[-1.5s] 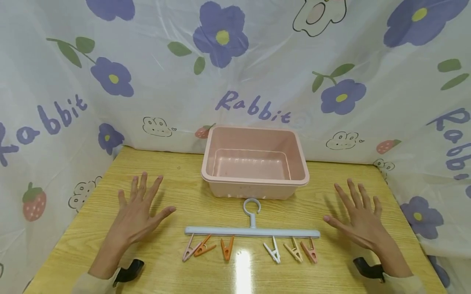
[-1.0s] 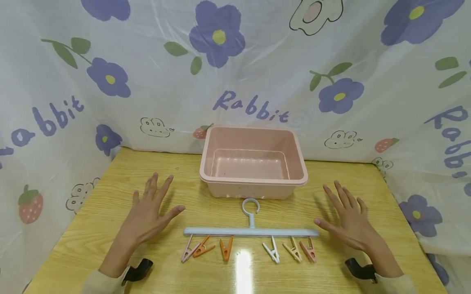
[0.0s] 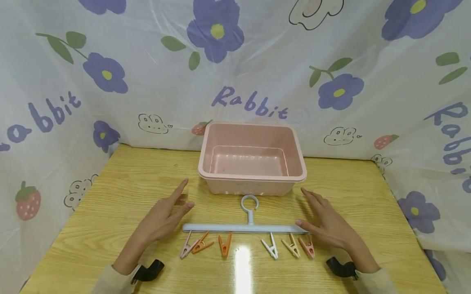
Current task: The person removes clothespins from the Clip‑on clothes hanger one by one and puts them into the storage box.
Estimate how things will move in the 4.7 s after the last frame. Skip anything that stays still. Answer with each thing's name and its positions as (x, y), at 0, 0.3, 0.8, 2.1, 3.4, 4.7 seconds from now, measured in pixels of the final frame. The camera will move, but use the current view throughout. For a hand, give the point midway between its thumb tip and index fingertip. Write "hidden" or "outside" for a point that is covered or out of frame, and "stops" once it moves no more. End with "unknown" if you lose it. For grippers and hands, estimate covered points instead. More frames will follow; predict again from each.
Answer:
light blue clip-on hanger: (250, 228) (250, 228) (250, 228) (248, 228) (250, 225) (238, 200)
pale yellow clothespin: (291, 247) (291, 247) (291, 247) (289, 248) (291, 243) (280, 212)
white clothespin: (271, 247) (271, 247) (271, 247) (268, 248) (269, 244) (259, 214)
left hand: (185, 190) (192, 196) (205, 214) (208, 227) (212, 222) (218, 203)
right hand: (291, 203) (283, 209) (272, 218) (266, 229) (270, 226) (271, 195)

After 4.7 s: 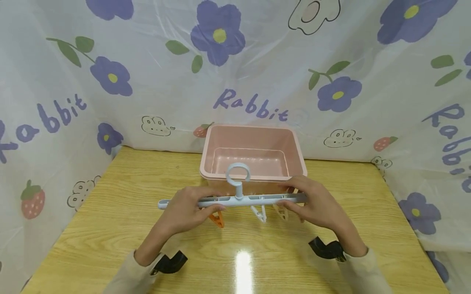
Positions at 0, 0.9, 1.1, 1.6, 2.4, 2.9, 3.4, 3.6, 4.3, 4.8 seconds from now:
light blue clip-on hanger: (239, 200) (222, 189) (221, 189) (219, 190) (220, 193) stops
pink clothespin: hidden (290, 193) (290, 195) (296, 191) (297, 192) (300, 188) (297, 193) (297, 192) stops
pale yellow clothespin: (281, 212) (268, 196) (267, 196) (264, 198) (266, 199) (267, 198) (267, 200) (268, 200) (269, 201) (264, 197)
white clothespin: (260, 213) (245, 199) (244, 199) (242, 202) (244, 204) (244, 203) (244, 205) (245, 205) (246, 206) (243, 202)
left hand: (219, 202) (201, 192) (200, 193) (198, 195) (201, 198) (202, 200) stops
right hand: (271, 195) (279, 189) (280, 192) (289, 190) (290, 188) (293, 185) stops

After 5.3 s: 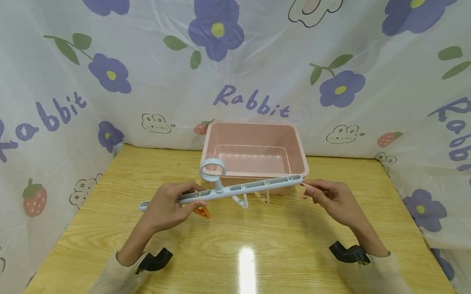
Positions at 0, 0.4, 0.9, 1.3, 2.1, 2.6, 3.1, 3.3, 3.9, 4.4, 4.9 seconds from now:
pink clothespin: (306, 189) (312, 183) (311, 169) (309, 158) (297, 140) (285, 138) (268, 167) stops
right hand: (298, 185) (303, 180) (306, 168) (301, 156) (289, 140) (282, 134) (282, 135) (282, 137) (286, 144) (287, 154) (287, 163)

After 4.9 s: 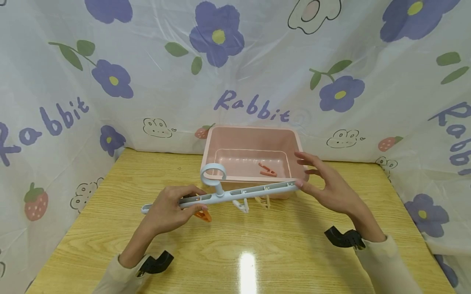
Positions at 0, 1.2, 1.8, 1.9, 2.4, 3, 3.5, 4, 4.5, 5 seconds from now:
pale yellow clothespin: (263, 201) (268, 198) (270, 199) (270, 200) (272, 200) (277, 199) (280, 201) (283, 194) (289, 188) (291, 194)
right hand: (288, 167) (286, 185) (271, 194) (269, 195) (263, 198) (270, 197) (273, 194) (276, 188) (284, 185) (284, 189)

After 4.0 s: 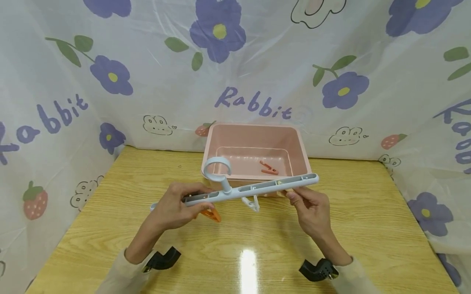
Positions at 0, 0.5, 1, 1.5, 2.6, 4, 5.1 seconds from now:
pale yellow clothespin: (285, 193) (292, 186) (293, 193) (298, 186) (304, 155) (294, 133) (278, 163)
right hand: (279, 186) (286, 183) (286, 188) (292, 182) (295, 155) (283, 135) (280, 139)

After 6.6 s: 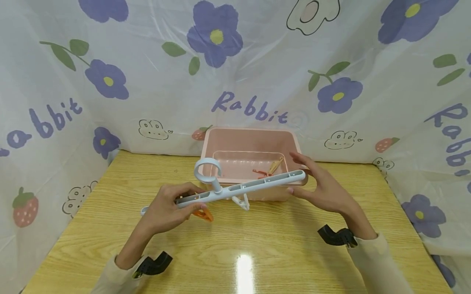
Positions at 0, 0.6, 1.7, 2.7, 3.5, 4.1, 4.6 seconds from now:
white clothespin: (242, 202) (243, 201) (244, 202) (245, 204) (247, 202) (258, 199) (258, 199)
right hand: (282, 170) (281, 182) (262, 193) (238, 200) (238, 201) (246, 198) (246, 198)

